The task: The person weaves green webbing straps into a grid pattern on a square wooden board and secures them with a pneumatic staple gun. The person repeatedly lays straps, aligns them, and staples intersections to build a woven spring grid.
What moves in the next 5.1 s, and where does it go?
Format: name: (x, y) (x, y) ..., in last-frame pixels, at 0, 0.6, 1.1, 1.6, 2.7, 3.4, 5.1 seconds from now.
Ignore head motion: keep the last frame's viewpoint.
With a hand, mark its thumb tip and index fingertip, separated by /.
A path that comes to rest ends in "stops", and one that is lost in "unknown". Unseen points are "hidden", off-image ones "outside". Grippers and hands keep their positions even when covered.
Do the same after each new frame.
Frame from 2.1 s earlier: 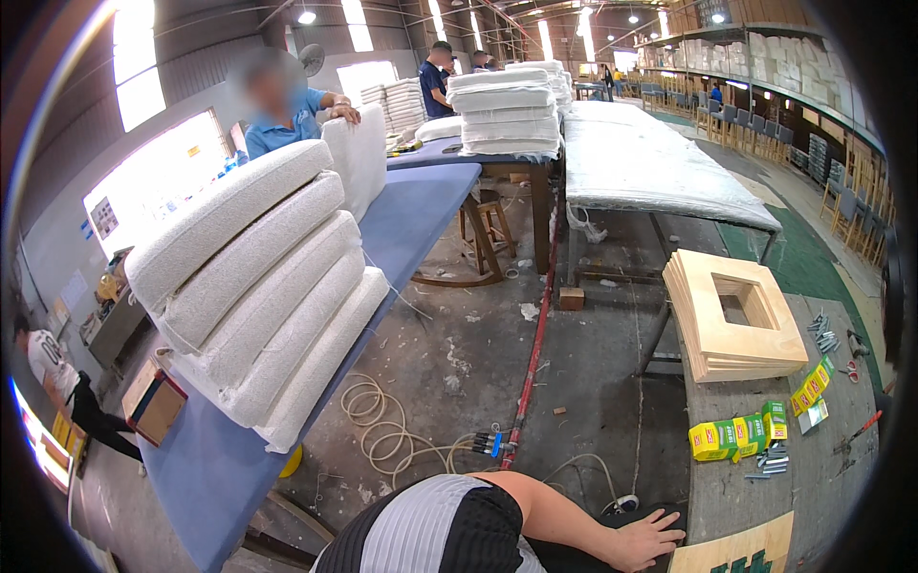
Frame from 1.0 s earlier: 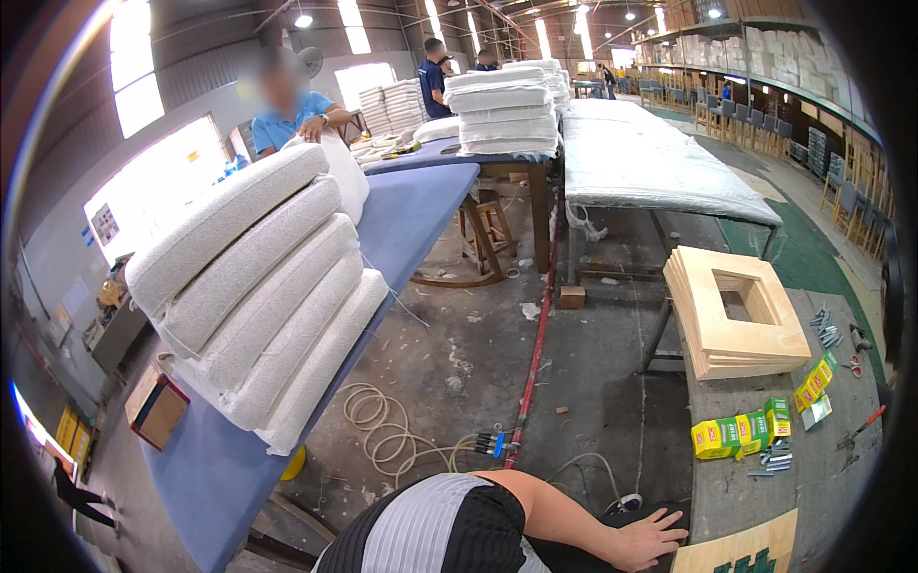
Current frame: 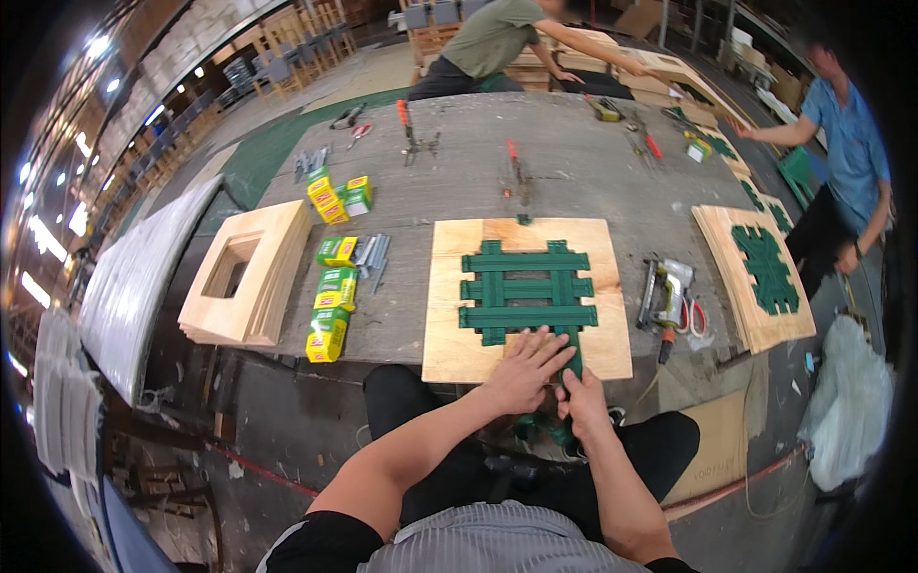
long green webbing strap: (571, 365) (563, 390) (572, 388) hidden (564, 385) (561, 394) hidden
left hand: (546, 386)/(573, 346) (545, 387)/(575, 358) (559, 402)/(572, 367) (577, 381)/(581, 360) (560, 387)/(577, 358) (545, 385)/(575, 355) (546, 388)/(579, 367)
right hand: (566, 368)/(561, 369) (557, 407)/(554, 411) (555, 397)/(552, 391) (560, 386)/(558, 377) (557, 387)/(549, 401) (558, 408)/(549, 426) unknown

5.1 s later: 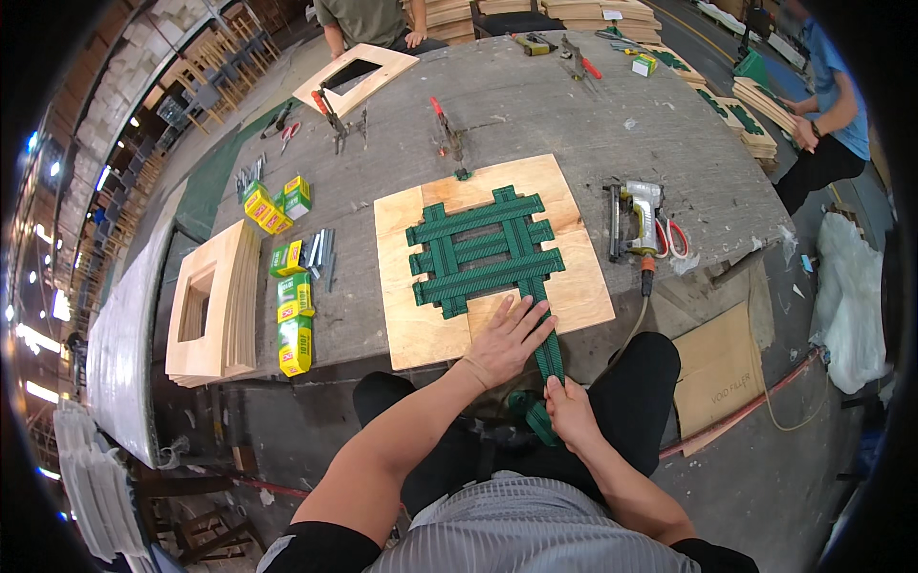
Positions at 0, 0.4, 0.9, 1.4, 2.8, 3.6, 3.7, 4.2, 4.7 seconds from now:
pneumatic staple gun: (637, 221) (637, 221) (637, 221) (637, 221) (665, 215) (582, 322) (583, 322) (577, 330) (593, 331)
long green webbing strap: hidden (548, 353) (548, 329) (540, 328) (554, 323) (561, 322) stops
left hand: (526, 343)/(555, 315) (528, 342)/(554, 311) (532, 375)/(529, 357) (548, 339)/(543, 333) (553, 330)/(545, 308) (555, 326)/(553, 315) (558, 330)/(556, 318) (557, 329)/(552, 323) (565, 337)/(557, 344)

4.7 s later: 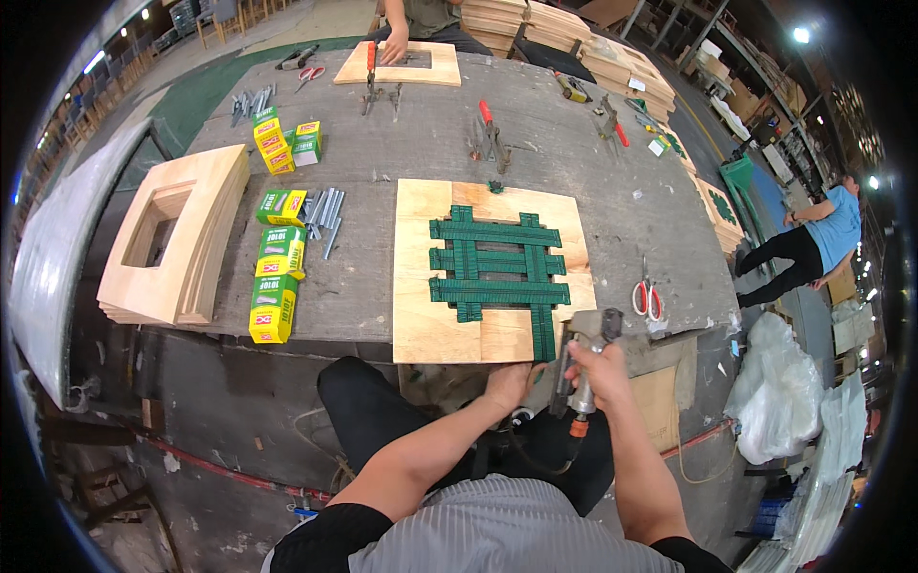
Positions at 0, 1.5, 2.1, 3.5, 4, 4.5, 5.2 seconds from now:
pneumatic staple gun: (585, 364) (569, 356) (567, 360) (593, 269) stops
red and white scissors: (647, 292) (647, 292) (647, 292) (647, 292) (647, 292) (648, 288) (572, 329)
long green webbing strap: (544, 348) (514, 338) (513, 339) (539, 315) (538, 317) (527, 338) (513, 343)
left hand: (546, 364)/(532, 369) (540, 274)/(544, 290) (540, 275)/(545, 289) (541, 329)/(533, 327) (542, 332)/(535, 326) (537, 310)/(527, 320) (536, 274)/(536, 290)
right hand: (569, 344)/(572, 343) (548, 339)/(556, 331) (546, 344)/(550, 340) (589, 234)/(578, 245) (601, 254)/(605, 263) (645, 301)/(655, 275) (577, 338)/(577, 315)

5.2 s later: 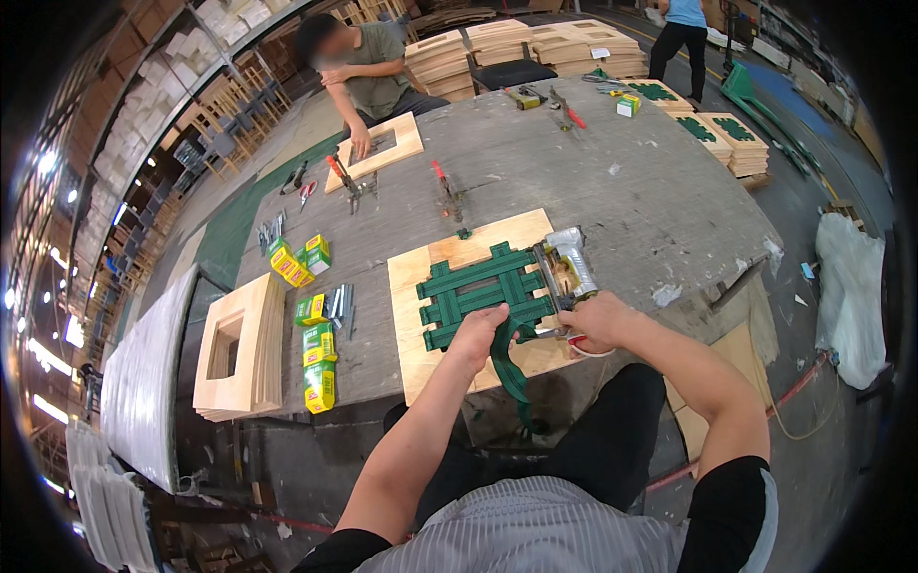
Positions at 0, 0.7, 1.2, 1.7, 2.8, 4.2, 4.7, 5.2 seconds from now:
red and white scissors: (571, 337) (557, 333) (651, 264) (650, 276) stops
long green webbing strap: (506, 367) (491, 367) (487, 371) (495, 359) (491, 365) (494, 375) (492, 332) (491, 330)
left hand: (507, 301)/(516, 313) (481, 304)/(492, 316) (477, 361)/(479, 341) (465, 308)/(468, 297) (478, 311)/(474, 301) (470, 285)/(470, 291) (450, 251)/(456, 252) (467, 258)/(467, 260)
right hand: (577, 344)/(572, 322) (566, 339)/(561, 320) (635, 281)/(643, 262) (503, 384)/(510, 387) (508, 429)/(512, 424) (477, 295)/(477, 304) (481, 344)/(481, 337) (491, 371)/(496, 368)

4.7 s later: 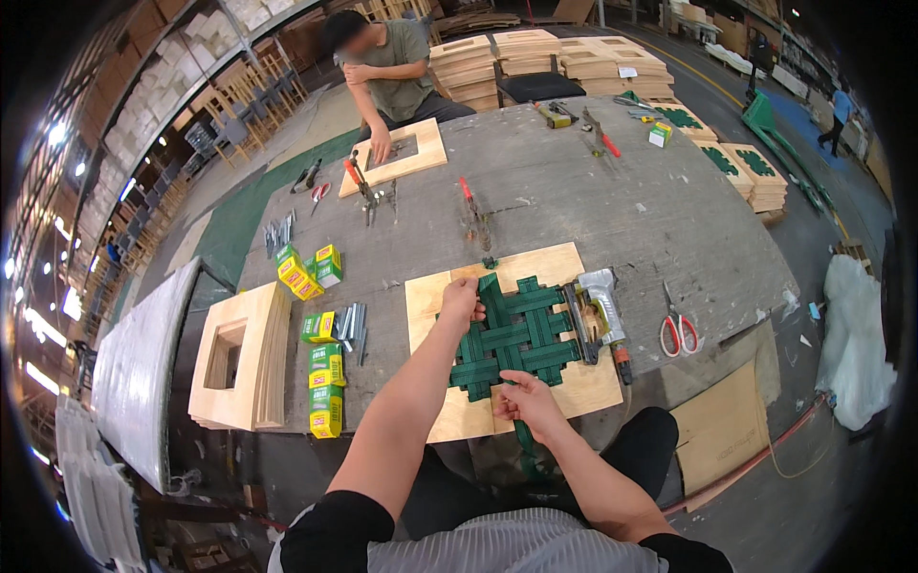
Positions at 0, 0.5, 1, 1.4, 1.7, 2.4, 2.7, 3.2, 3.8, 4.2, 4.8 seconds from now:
pneumatic staple gun: (600, 314) (600, 314) (600, 314) (600, 314) (600, 314) (600, 314) (600, 314) (599, 314) (557, 296) (514, 308) (505, 311)
long green webbing strap: (512, 370) (510, 368) (510, 382) (505, 387) (504, 388) (509, 379) (515, 379) (508, 381) stops
left hand: (475, 280)/(480, 280) (493, 290)/(492, 291) (495, 297)/(496, 303) (494, 307)/(495, 307) (499, 319)/(497, 313) (502, 324)/(493, 304) (517, 313)/(507, 290) (508, 312)/(498, 289) (511, 309)/(501, 287) (509, 309)/(501, 288) (503, 310)/(496, 291)
right hand: (503, 385)/(502, 375) (510, 413)/(514, 407) (512, 302)/(513, 293) (506, 310)/(505, 302) (510, 316)/(511, 310) (501, 286)/(503, 285) (515, 273)/(517, 273) (604, 314)/(613, 311) (555, 262)/(570, 269) (507, 284)/(514, 283) (500, 289)/(508, 287)

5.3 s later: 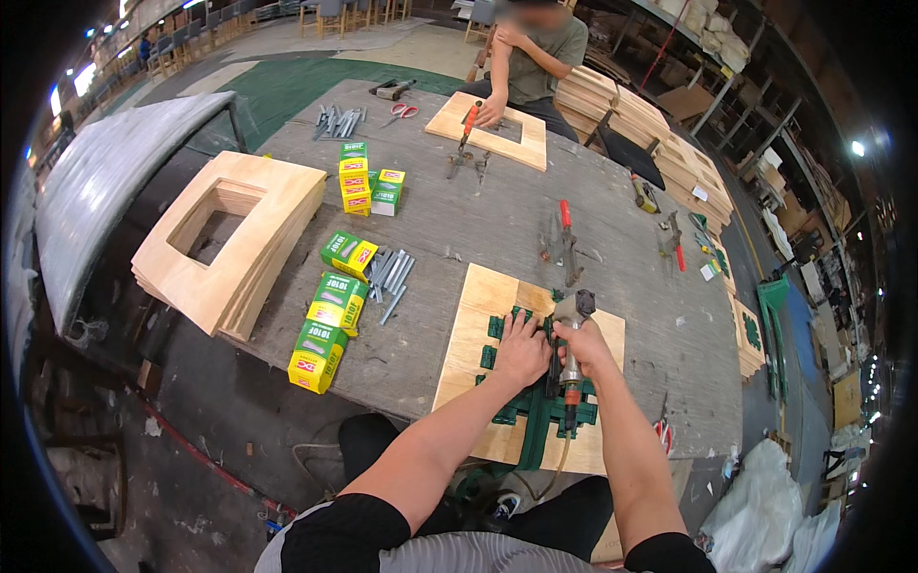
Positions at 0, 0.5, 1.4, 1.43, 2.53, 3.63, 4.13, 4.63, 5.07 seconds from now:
pneumatic staple gun: (569, 357) (571, 359) (623, 388) (617, 383) (608, 372) stops
long green webbing strap: (536, 424) (537, 427) (542, 427) (542, 427) (532, 440) (536, 438) (533, 458) (530, 463) (514, 459)
left hand: (548, 343)/(542, 334) (549, 343)/(542, 335) (543, 346)/(538, 337) (542, 346)/(538, 336) (525, 466)/(524, 471) (506, 453)/(550, 428) (499, 460)/(541, 437) (500, 457)/(541, 439) (503, 461)/(533, 438)
right hand: (555, 325)/(559, 326) (555, 328)/(559, 330) (619, 351)/(611, 362) (623, 353)/(615, 363) (580, 444)/(572, 434) (522, 441)/(509, 450) (515, 460)/(504, 471) (513, 465)/(502, 476) (506, 463)/(495, 474)

